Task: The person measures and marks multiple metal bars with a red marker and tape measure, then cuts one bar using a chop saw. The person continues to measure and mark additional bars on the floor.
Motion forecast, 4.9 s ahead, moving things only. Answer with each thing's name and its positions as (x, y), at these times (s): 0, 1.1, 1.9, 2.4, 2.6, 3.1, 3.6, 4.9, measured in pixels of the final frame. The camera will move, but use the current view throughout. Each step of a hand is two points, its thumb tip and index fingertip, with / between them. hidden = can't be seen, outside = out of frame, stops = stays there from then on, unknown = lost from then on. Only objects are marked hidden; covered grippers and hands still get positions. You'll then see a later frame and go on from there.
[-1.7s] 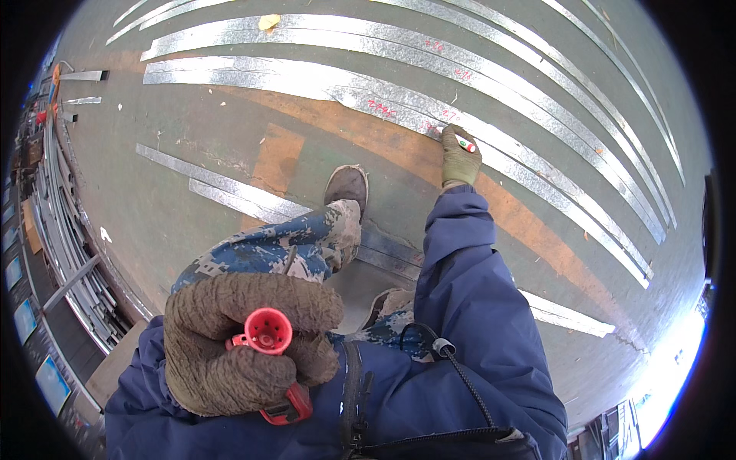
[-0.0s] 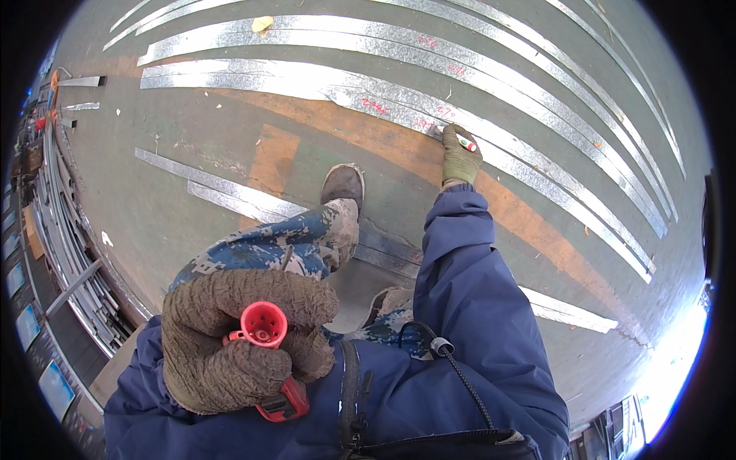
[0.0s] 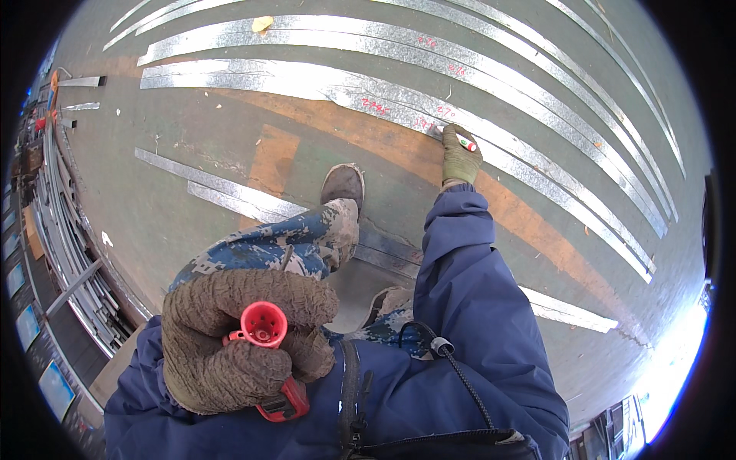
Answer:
red marker cap: (263, 324) (267, 322) (273, 325) (271, 329) (271, 330) (270, 331) (271, 324) (294, 335)
left hand: (277, 351)/(296, 289) (279, 363)/(304, 294) (283, 362)/(307, 291) (272, 363)/(303, 298) (269, 368)/(303, 300) (279, 368)/(301, 297) (284, 365)/(306, 290) (313, 369)/(328, 295)

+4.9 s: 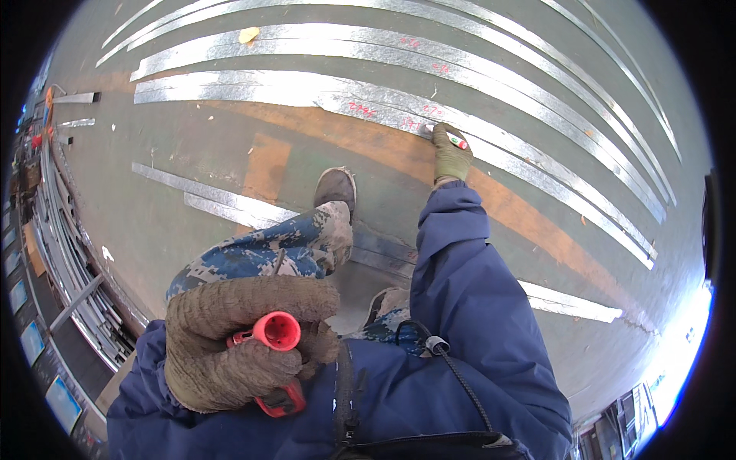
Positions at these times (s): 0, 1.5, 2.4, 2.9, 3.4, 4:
red marker cap: (278, 331) (278, 328) (293, 329) (296, 332) stops
red tape measure: (276, 392) (294, 395) (290, 396) stops
left hand: (296, 363)/(312, 292) (288, 360)/(305, 284) (317, 356)/(311, 273) (315, 367)/(322, 290) (315, 374)/(322, 294) (310, 377)/(322, 297)

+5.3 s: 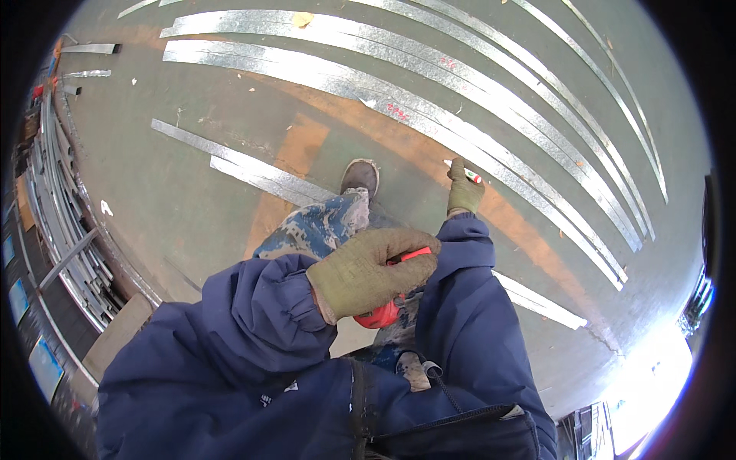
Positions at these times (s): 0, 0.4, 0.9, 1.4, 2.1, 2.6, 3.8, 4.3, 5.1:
white marker pen with red end: (469, 174) (494, 160) (480, 156) (474, 148) (467, 149) (468, 148) (493, 347) outside outside
red marker cap: (415, 254) (401, 260) (359, 214) (316, 222) (338, 234) (345, 242) (368, 355) hidden hidden
red tape measure: (377, 312) (370, 318) (336, 279) (324, 272) (344, 281) (348, 289) (358, 396) outside outside
left hand: (432, 270)/(439, 254) (417, 274)/(421, 260) (370, 218)/(377, 206) (330, 230)/(321, 193) (355, 238)/(338, 206) (361, 247)/(346, 210) (390, 365)/(398, 350) outside/(274, 454) outside
right hand: (456, 159)/(456, 161) (475, 146)/(477, 149) (463, 140)/(465, 142) (458, 134)/(460, 134) (454, 137)/(456, 138) (455, 136)/(456, 137) (470, 342)/(467, 320) outside outside/(155, 456)

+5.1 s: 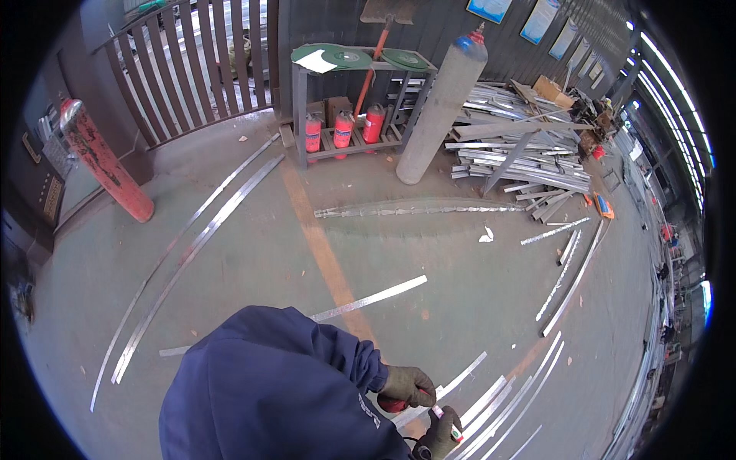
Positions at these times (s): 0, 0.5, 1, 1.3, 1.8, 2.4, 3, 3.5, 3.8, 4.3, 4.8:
white marker pen with red end: (450, 426) (434, 377) (404, 291) (376, 239) (360, 248) (350, 361) outside outside outside outside outside
red marker cap: hidden hidden (349, 283) (343, 263) (335, 230) (329, 355) (329, 459) outside outside outside hidden
red tape measure: (393, 404) (370, 365) (341, 284) (319, 241) (307, 226) (320, 309) (324, 439) outside outside outside outside
left hand: (431, 404)/(430, 403) (408, 367)/(405, 368) (381, 275)/(374, 287) (356, 224)/(348, 238) (342, 236)/(339, 252) (342, 339)/(331, 337) outside/(317, 459) outside outside outside outside
right hand: (448, 413)/(446, 409) (422, 366)/(422, 360) (388, 274)/(384, 282) (363, 225)/(354, 238) (352, 230)/(345, 236) (353, 343)/(347, 339) outside outside outside outside outside

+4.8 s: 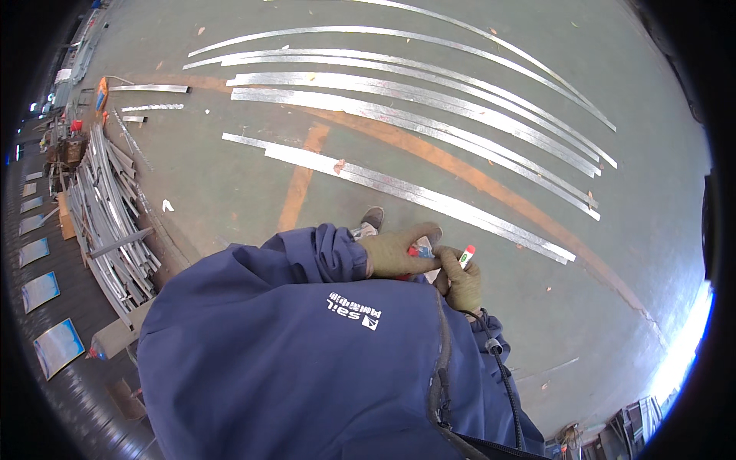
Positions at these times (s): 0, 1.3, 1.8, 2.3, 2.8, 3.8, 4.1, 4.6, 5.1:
white marker pen with red end: (465, 259) (447, 263) (495, 276) (542, 288) (549, 284) (524, 292) (521, 298) (543, 303) (570, 310)
red marker cap: hidden hidden (460, 296) (510, 301) (518, 298) (489, 303) (487, 307) (516, 307) (549, 312)
red tape measure: (411, 253) (392, 279) (380, 272) (400, 275) (415, 279) (375, 266) (370, 259) (440, 255) (524, 255)
left hand: (438, 268)/(428, 233) (426, 279)/(435, 267) (413, 266)/(406, 262) (435, 272)/(424, 265) (447, 273)/(436, 265) (407, 262)/(402, 256) (402, 257)/(398, 252) (460, 254)/(452, 248) (526, 252)/(518, 247)
right hand: (446, 250)/(436, 254) (419, 259)/(420, 253) (477, 260)/(475, 253) (533, 270)/(530, 261) (540, 268)/(538, 259) (515, 275)/(513, 264) (516, 280)/(514, 269) (541, 287)/(541, 278) (572, 295)/(571, 288)

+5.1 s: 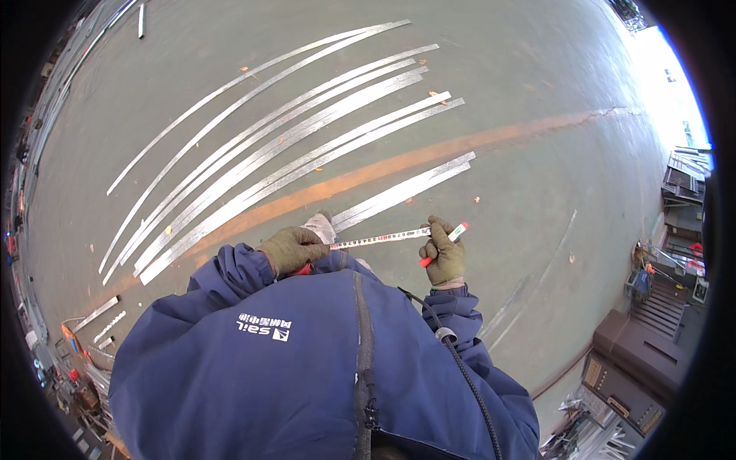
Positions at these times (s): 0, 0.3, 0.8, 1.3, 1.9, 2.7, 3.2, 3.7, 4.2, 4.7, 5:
white marker pen with red end: (451, 238) (475, 205) (459, 138) (460, 114) (481, 86) outside hidden hidden hidden hidden hidden
red marker cap: (425, 262) (452, 230) (458, 164) (472, 123) (479, 97) hidden hidden hidden hidden outside hidden
red tape measure: (302, 269) (355, 217) (396, 154) (373, 165) (361, 148) (328, 103) hidden hidden hidden hidden hidden
long flat galvanized metal strip: (259, 197) (259, 197) (259, 197) (259, 197) (299, 167) (197, 105) (152, 74) (105, 51) (95, 54) (70, 47) (86, 23)
left hand: (324, 253)/(322, 252) (380, 206)/(374, 208) (409, 136)/(401, 141) (379, 160)/(370, 160) (358, 146)/(353, 157) (251, 84)/(256, 77) (196, 67)/(202, 61) (125, 37)/(129, 30) (108, 37)/(111, 33) unknown
right hand: (436, 225)/(431, 219) (456, 194)/(451, 191) (444, 135)/(440, 142) (452, 114)/(457, 120) (473, 83)/(472, 84) outside unknown

